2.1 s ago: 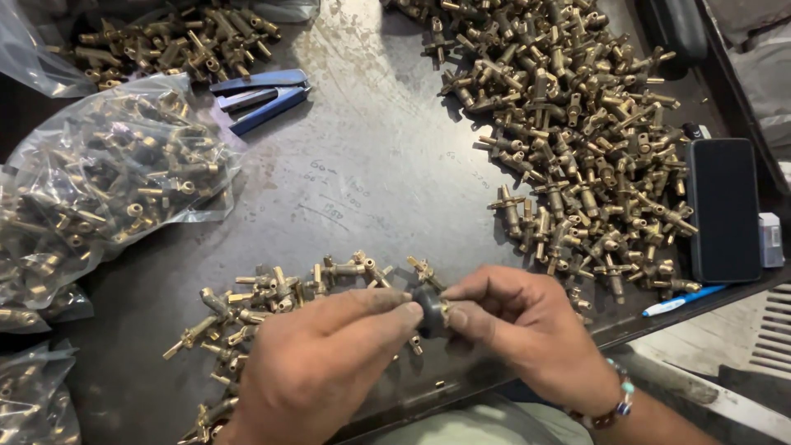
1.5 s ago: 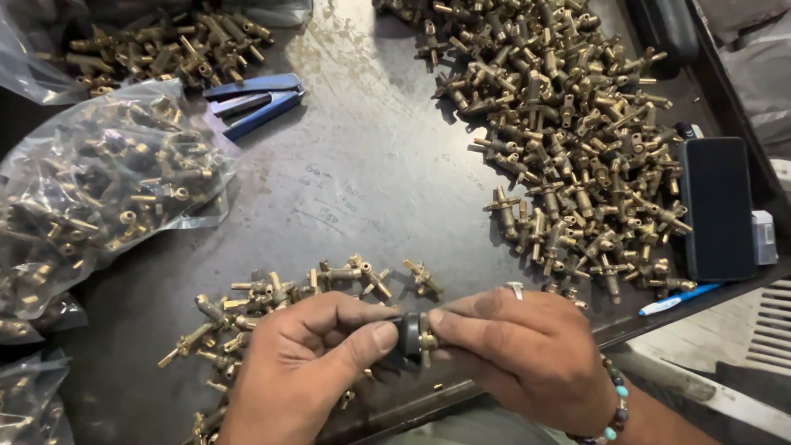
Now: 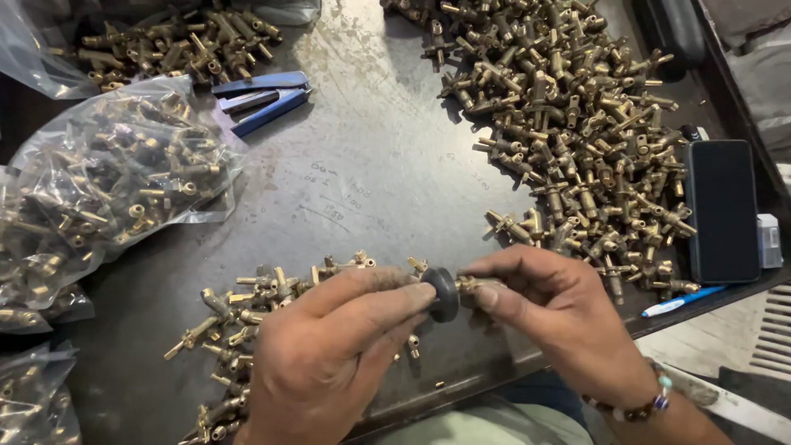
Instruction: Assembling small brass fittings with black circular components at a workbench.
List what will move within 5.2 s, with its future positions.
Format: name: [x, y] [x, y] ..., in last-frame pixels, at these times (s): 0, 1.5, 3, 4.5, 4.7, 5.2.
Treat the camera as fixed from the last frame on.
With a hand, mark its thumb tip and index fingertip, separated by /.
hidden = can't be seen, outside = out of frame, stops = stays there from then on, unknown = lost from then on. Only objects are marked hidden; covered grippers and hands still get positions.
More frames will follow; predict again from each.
black round knob: [440, 294] [390, 309] [447, 322] [289, 349] [292, 335] [419, 318]
brass valve fitting: [470, 289] [423, 311] hidden hidden hidden hidden
brass valve fitting: [508, 227] [508, 227] [472, 328] hidden hidden hidden
brass valve fitting: hidden hidden [477, 249] hidden [464, 244] [459, 315]
left hand: [417, 317]/[419, 289] [370, 330]/[372, 298] [420, 344]/[429, 316] [264, 382]/[262, 352] [276, 366]/[271, 334] [392, 346]/[397, 318]
right hand: [484, 293]/[468, 279] [425, 324]/[416, 305] [479, 326]/[463, 320] [463, 273]/[442, 236] [483, 248]/[469, 229] [479, 322]/[460, 308]

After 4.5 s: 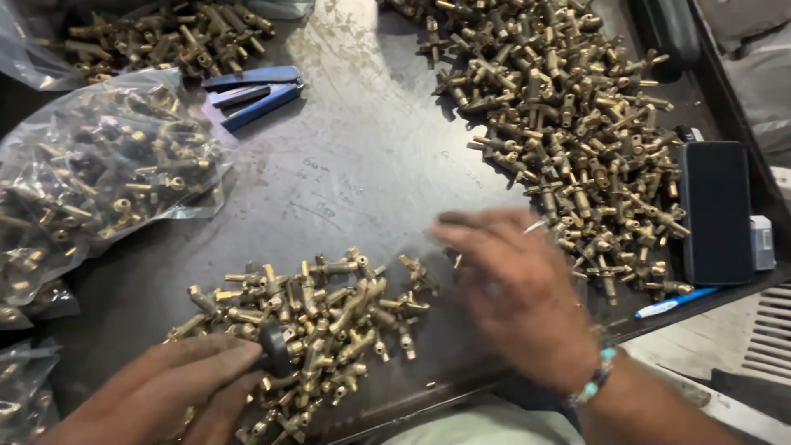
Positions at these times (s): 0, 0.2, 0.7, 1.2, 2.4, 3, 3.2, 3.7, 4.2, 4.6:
black round knob: [276, 350] [279, 336] [408, 320] [430, 323] [425, 329] [404, 332] [406, 328] [280, 337] [317, 330] [343, 319]
brass valve fitting: hidden [457, 244] [450, 317] [451, 317] [441, 328] [432, 329] [423, 318] hidden hidden hidden
left hand: [250, 384]/[247, 352] [262, 367]/[257, 335] [379, 349]/[384, 321] [402, 348]/[411, 319] [400, 354]/[405, 328] [379, 351]/[387, 322] [377, 351]/[380, 327] [258, 362]/[254, 336] [304, 353]/[294, 324] [331, 344]/[322, 313]
right hand: [454, 275]/[433, 236] [476, 249]/[462, 229] [470, 324]/[451, 309] [468, 308]/[449, 327] [451, 327]/[434, 329] [434, 345]/[429, 321] [431, 316]/[423, 328] [485, 194]/[501, 169] [501, 191]/[516, 161] [484, 197]/[497, 187]

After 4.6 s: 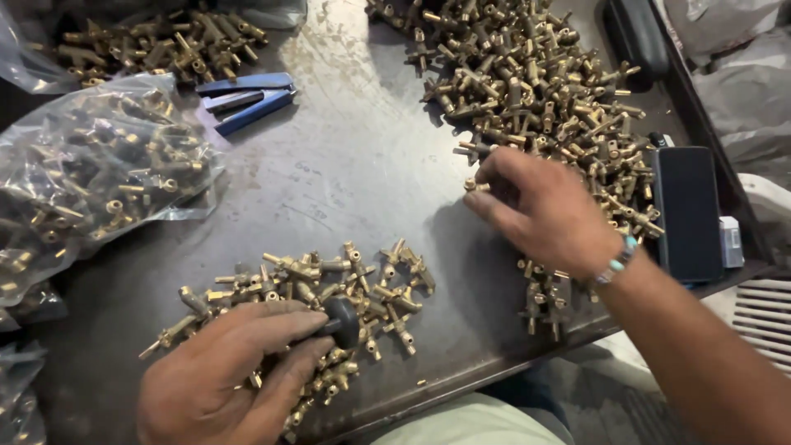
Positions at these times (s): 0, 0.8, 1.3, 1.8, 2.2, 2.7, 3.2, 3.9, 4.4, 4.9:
black round knob: [340, 323] [417, 315] [387, 339] [376, 332] [297, 322] [431, 304] [444, 313] [409, 318] [280, 311] [347, 302]
brass valve fitting: [478, 187] [446, 306] [413, 340] [399, 325] hidden hidden hidden hidden hidden hidden
brass valve fitting: hidden [523, 219] [523, 219] [523, 219] [517, 218] [476, 295] [474, 311] [445, 312] hidden hidden
brass valve fitting: [477, 152] [477, 152] [477, 152] [477, 152] [477, 152] [477, 152] [477, 152] [477, 152] [477, 152] [480, 181]
left hand: [328, 347]/[320, 317] [398, 339]/[393, 311] [361, 347]/[364, 328] [351, 357]/[353, 333] [282, 349]/[271, 320] [404, 326]/[402, 296] [427, 341]/[425, 308] [383, 339]/[388, 305] [265, 340]/[257, 306] [332, 329]/[327, 296]
right hand: [475, 204]/[487, 195] [460, 305]/[451, 299] [432, 359]/[435, 336] [416, 322]/[407, 321] [517, 232]/[529, 210] [489, 306]/[475, 285] [475, 325]/[462, 302] [446, 327]/[437, 307] [441, 249]/[442, 212] [488, 194]/[498, 182]

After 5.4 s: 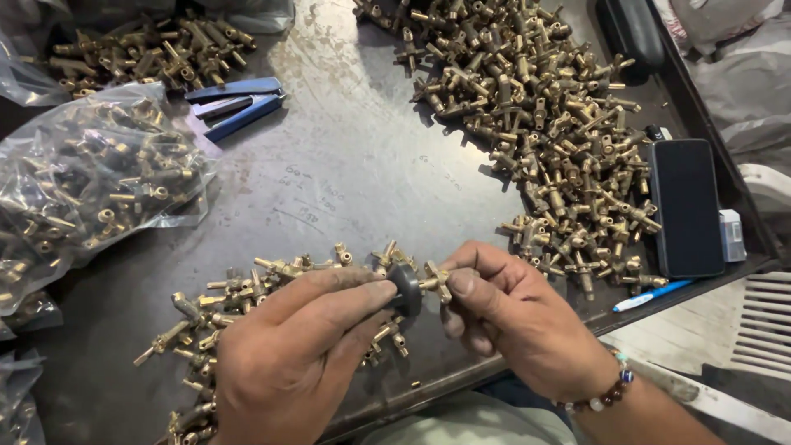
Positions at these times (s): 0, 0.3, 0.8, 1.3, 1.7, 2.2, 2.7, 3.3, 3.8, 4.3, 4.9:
black round knob: [403, 290] [415, 298] [410, 317] [386, 315] [280, 318] [328, 309] [432, 291] [428, 296] [425, 309] [414, 317] [383, 324]
brass valve fitting: [440, 282] [438, 296] [439, 309] [415, 311] [350, 327] hidden hidden hidden hidden hidden hidden
brass valve fitting: hidden hidden hidden hidden hidden [503, 175] [458, 272] [449, 289] [443, 309] [438, 316] [407, 320]
left hand: [382, 313]/[379, 283] [391, 315]/[389, 288] [382, 340]/[385, 314] [363, 338]/[363, 305] [265, 348]/[255, 317] [311, 334]/[303, 305] [405, 314]/[405, 287] [409, 318]/[409, 292] [403, 325]/[402, 300] [394, 340]/[390, 309] [360, 340]/[358, 310]
right hand: [460, 275]/[444, 287] [451, 282]/[440, 303] [438, 316]/[425, 314] [417, 318]/[411, 310] [387, 314]/[382, 283] [489, 185]/[511, 169] [483, 246]/[478, 268] [465, 266]/[469, 295] [453, 307]/[443, 318] [445, 330]/[434, 313] [414, 326]/[405, 325]

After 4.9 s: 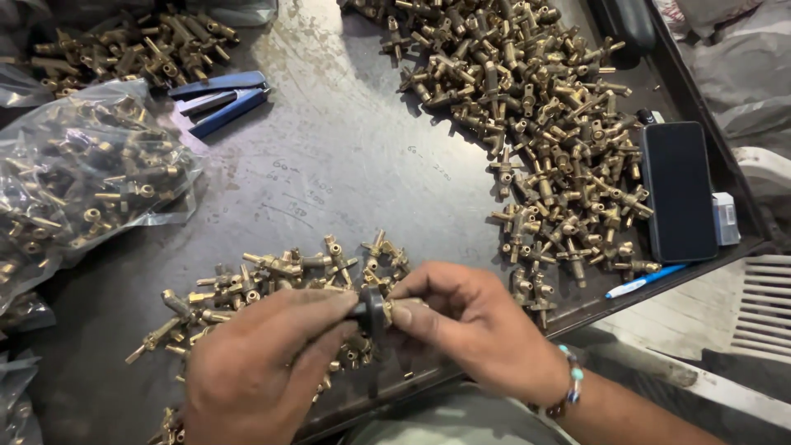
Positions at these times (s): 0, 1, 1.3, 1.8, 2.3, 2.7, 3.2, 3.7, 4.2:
black round knob: [370, 313] [325, 297] [388, 282] [419, 287] [414, 305] [410, 302] [388, 317] [328, 313] [264, 320]
brass valve fitting: [504, 173] [512, 174] [467, 251] [448, 280] [457, 302] [436, 302] [420, 317] [355, 305] hidden
left hand: [347, 330]/[344, 300] [306, 320]/[299, 292] [365, 307]/[357, 273] [393, 310]/[390, 281] [392, 329]/[389, 298] [385, 325]/[384, 297] [367, 328]/[373, 311] [302, 342]/[298, 316] [245, 349]/[235, 315]
right hand: [402, 314]/[393, 314] [500, 186]/[519, 182] [493, 250]/[479, 237] [469, 270]/[449, 276] [458, 311]/[449, 287] [449, 297]/[437, 299] [424, 328]/[420, 301] [371, 288]/[365, 299] [487, 136]/[521, 130]

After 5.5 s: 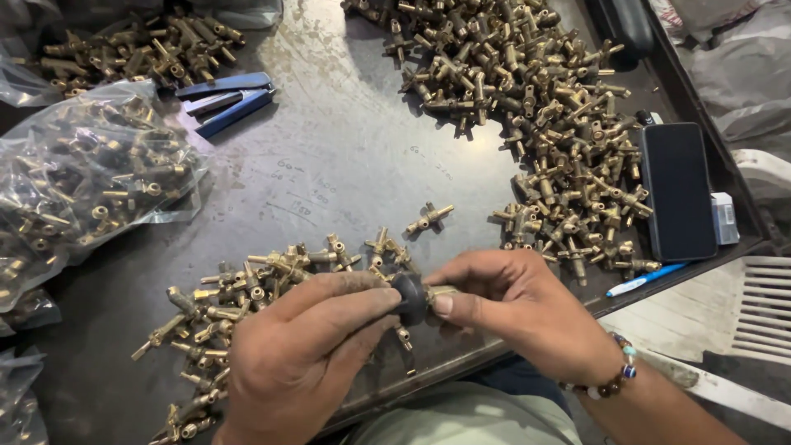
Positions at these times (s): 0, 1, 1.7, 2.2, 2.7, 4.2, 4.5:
black round knob: [408, 298] [307, 340] [257, 314] [369, 306] [365, 320] [327, 330] [218, 331]
brass valve fitting: [440, 298] [338, 332] hidden hidden hidden hidden hidden
brass valve fitting: [429, 219] [429, 219] [419, 233] [414, 293] [392, 320] [358, 323] hidden
left hand: [387, 319]/[383, 293] [287, 364]/[282, 328] [245, 347]/[230, 315] [352, 335]/[343, 305] [348, 345]/[347, 315] [307, 359]/[304, 336] [206, 369]/[192, 343]
right hand: [445, 304]/[427, 295] [345, 340]/[338, 337] [426, 242]/[425, 233] [437, 281]/[419, 277] [422, 332]/[413, 309] [385, 325]/[376, 301] [353, 393]/[328, 250]

